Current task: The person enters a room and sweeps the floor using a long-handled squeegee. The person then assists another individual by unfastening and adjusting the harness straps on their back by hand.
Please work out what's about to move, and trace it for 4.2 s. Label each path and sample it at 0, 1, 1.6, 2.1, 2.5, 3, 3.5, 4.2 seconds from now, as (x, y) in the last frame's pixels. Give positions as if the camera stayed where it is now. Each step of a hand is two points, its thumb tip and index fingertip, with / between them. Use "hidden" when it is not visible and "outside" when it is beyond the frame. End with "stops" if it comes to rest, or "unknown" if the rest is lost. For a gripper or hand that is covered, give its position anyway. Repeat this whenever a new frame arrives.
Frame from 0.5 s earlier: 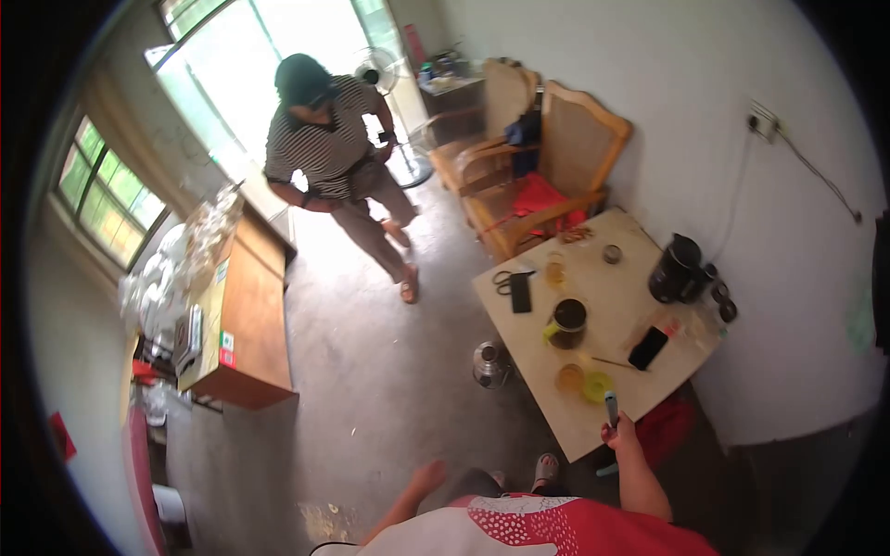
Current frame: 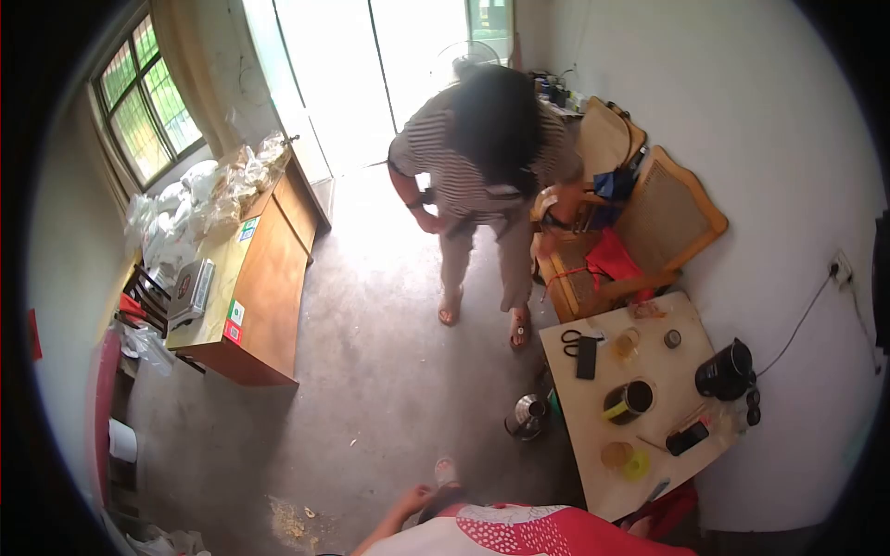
left hand: (433, 495)/(428, 492) (340, 296)/(340, 296) (377, 194)/(380, 194) (408, 174)/(413, 176) (426, 161)/(427, 164) (498, 148)/(502, 148) (518, 184)/(522, 186) (547, 208)/(545, 212)
right hand: (650, 491)/(639, 493) (418, 307)/(424, 311) (407, 221)/(409, 226) (456, 171)/(459, 175) (507, 161)/(510, 165) (534, 194)/(538, 195) (549, 202)/(550, 203) (580, 212)/(583, 210)

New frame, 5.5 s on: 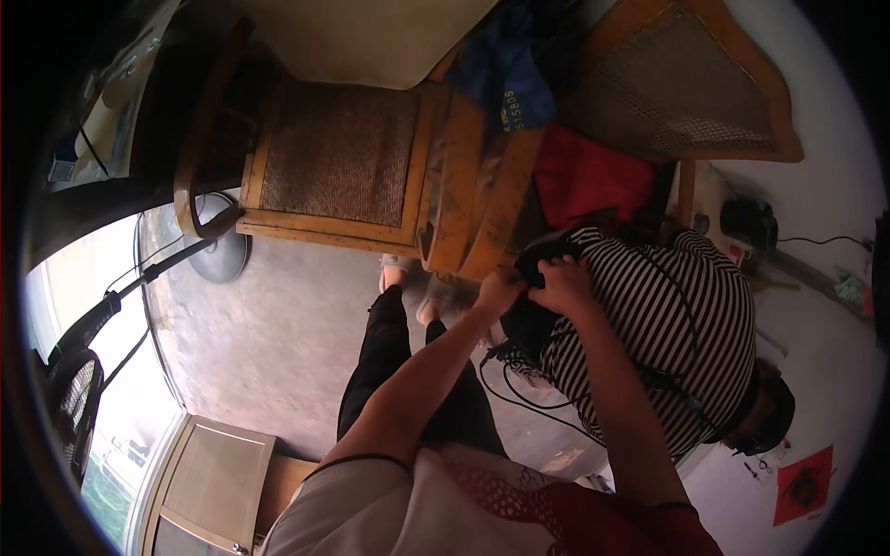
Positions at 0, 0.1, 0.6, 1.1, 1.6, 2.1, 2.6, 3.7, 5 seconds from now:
flat black rectangular device: hidden hidden hidden hidden hidden (530, 290) (534, 288) (544, 272) (544, 277)
left hand: (525, 283)/(518, 278) (526, 281)/(519, 279) (536, 286)/(518, 279) (531, 278)/(528, 270) (522, 280)/(526, 278) (508, 293)/(518, 278) (510, 295)/(527, 282) (545, 290)/(545, 256) (549, 291)/(537, 262)
right hand: (535, 295)/(546, 270) (536, 296)/(545, 274) (528, 323)/(534, 303) (524, 321)/(534, 300) (528, 323)/(532, 306) (518, 339)/(525, 312) (524, 340)/(531, 314) stops

